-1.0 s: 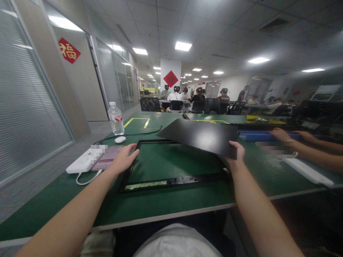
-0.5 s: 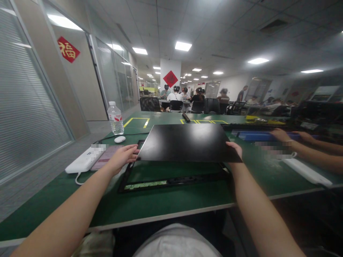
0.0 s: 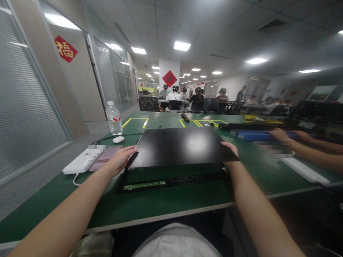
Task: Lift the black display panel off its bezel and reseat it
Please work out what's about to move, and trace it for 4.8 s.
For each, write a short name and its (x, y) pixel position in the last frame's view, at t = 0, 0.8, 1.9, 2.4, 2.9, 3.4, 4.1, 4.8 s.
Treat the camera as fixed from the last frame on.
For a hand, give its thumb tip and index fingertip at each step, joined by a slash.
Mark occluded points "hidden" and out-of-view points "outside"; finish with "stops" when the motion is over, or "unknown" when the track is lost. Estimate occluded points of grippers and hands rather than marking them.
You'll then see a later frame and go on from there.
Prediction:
black display panel: (182, 146) (171, 149) (170, 152) (171, 153) (171, 155) stops
left hand: (140, 151)/(140, 148) (133, 151)/(133, 145) (136, 151)/(132, 148) (137, 154)/(136, 152) unknown
right hand: (220, 143)/(219, 143) (212, 150)/(208, 150) (214, 148)/(211, 147) (216, 148)/(214, 147) (215, 148)/(214, 149) (214, 150)/(212, 149) (215, 150)/(213, 151) (215, 152)/(212, 152)

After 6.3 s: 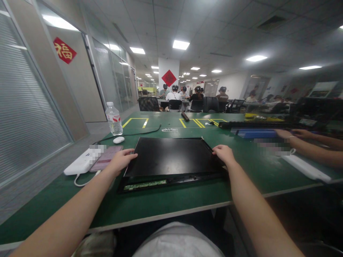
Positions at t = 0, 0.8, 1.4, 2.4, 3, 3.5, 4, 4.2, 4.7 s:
left hand: (140, 155)/(138, 151) (140, 156)/(137, 152) (141, 156)/(137, 152) (140, 156)/(137, 151) (140, 156)/(137, 153) (140, 158)/(138, 156) (140, 159)/(138, 157) stops

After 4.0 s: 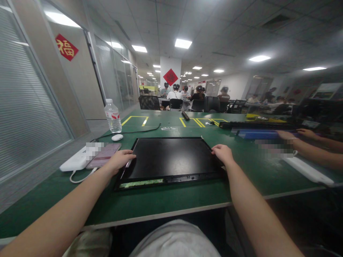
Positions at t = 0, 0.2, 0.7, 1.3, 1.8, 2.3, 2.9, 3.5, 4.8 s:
left hand: (137, 157)/(136, 154) (137, 157)/(136, 155) (137, 159)/(136, 156) (135, 158)/(137, 158) (134, 157)/(136, 158) (139, 165)/(139, 152) (135, 182)/(147, 160) (137, 181)/(150, 161) (130, 158)/(135, 153)

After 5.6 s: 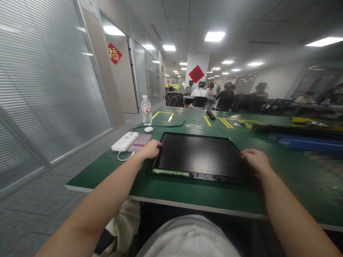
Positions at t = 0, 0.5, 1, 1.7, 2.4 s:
left hand: (157, 149)/(163, 147) (157, 149)/(162, 146) (159, 148)/(164, 143) (161, 144)/(166, 136) (165, 140)/(160, 133)

